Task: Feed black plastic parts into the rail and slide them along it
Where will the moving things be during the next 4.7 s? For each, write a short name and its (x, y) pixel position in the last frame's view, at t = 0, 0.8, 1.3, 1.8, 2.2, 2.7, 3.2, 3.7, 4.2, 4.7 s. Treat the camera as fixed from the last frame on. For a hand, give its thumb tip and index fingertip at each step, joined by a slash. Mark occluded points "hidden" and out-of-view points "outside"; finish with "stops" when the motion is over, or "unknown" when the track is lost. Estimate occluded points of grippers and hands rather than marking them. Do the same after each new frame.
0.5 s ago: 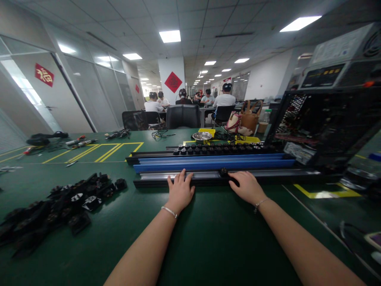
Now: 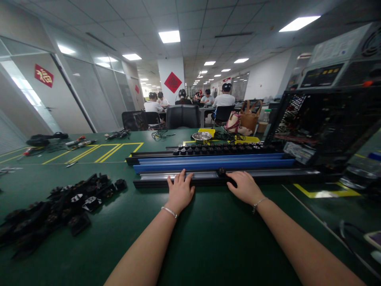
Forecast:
small black plastic part: (221, 172) (217, 173) (215, 173) (212, 173) (211, 173) (209, 173) (210, 173) (207, 173) (204, 173) (202, 173)
right hand: (229, 182)/(226, 175) (224, 185)/(221, 175) (222, 186)/(219, 175) (220, 187)/(216, 175) (219, 187)/(216, 176) (217, 186)/(213, 175) (217, 184)/(213, 175) (217, 185)/(212, 175) (215, 186)/(209, 175) (212, 187)/(206, 175)

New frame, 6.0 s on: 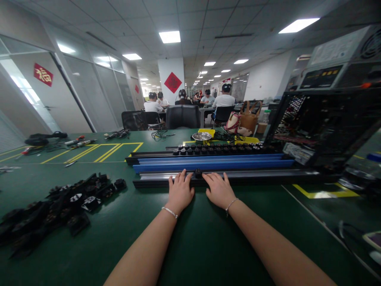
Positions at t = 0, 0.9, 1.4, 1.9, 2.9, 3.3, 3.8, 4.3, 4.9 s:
small black plastic part: (198, 174) (194, 173) (192, 174) (189, 174) (184, 173) (180, 172) (176, 173) (171, 173) (167, 172)
left hand: (193, 188)/(192, 174) (200, 191)/(201, 173) (199, 189)/(197, 173) (197, 189)/(195, 173) (195, 182)/(189, 172) (193, 180)/(185, 171) (187, 177)/(181, 171) (182, 174)/(177, 171) (177, 173)/(173, 171)

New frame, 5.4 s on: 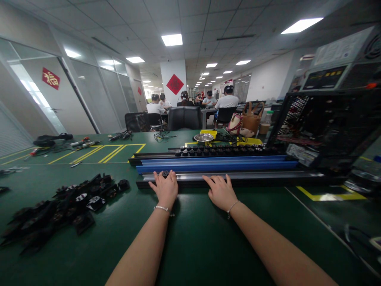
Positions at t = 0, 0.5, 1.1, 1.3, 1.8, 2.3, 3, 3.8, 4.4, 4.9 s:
small black plastic part: (166, 173) (162, 174) (159, 174) (157, 174) (152, 175) (151, 174) (146, 174) (141, 174) (123, 174) (97, 184)
left hand: (173, 174)/(172, 172) (169, 174)/(169, 173) (165, 173)/(166, 174) (164, 173)/(165, 175) (158, 173)/(159, 174) (157, 173)/(158, 174) (151, 173)/(151, 174) (144, 172)/(144, 173) (130, 171)/(131, 174) (113, 181)/(107, 183)

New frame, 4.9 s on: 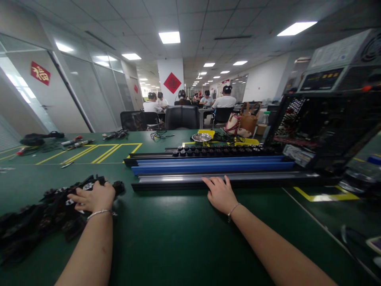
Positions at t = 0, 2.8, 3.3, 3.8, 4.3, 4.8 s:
small black plastic part: (89, 187) (88, 195) stops
left hand: (107, 183)/(100, 185) (178, 183)/(178, 179) (178, 182)/(178, 181) (178, 183)/(177, 182) (186, 180)/(178, 172) (185, 182)/(179, 173)

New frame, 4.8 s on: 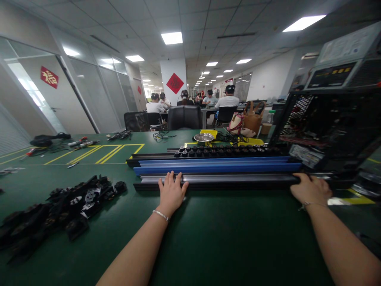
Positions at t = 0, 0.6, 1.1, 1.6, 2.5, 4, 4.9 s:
small black plastic part: hidden (292, 175) (293, 175) (290, 175) (283, 176) (269, 175) (266, 175)
right hand: (293, 184)/(294, 175) (289, 174)/(289, 170) (287, 173)/(294, 170) (284, 175)/(289, 175) (278, 176)/(283, 175) (277, 178)/(274, 174) (275, 179)/(270, 180)

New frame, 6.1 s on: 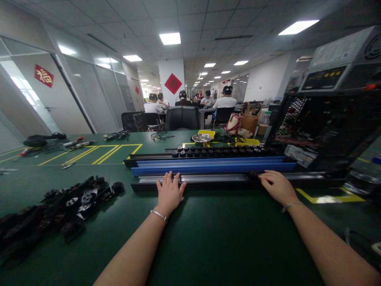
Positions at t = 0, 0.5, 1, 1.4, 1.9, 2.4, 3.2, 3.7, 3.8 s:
small black plastic part: (253, 175) (251, 175) (248, 176) (245, 176) (243, 176) (238, 175) (233, 176) stops
right hand: (261, 178)/(257, 178) (260, 179)/(255, 179) (256, 179)/(252, 178) (255, 179)/(250, 178) (251, 179)/(246, 179) (247, 181)/(242, 179) (242, 183)/(236, 179) stops

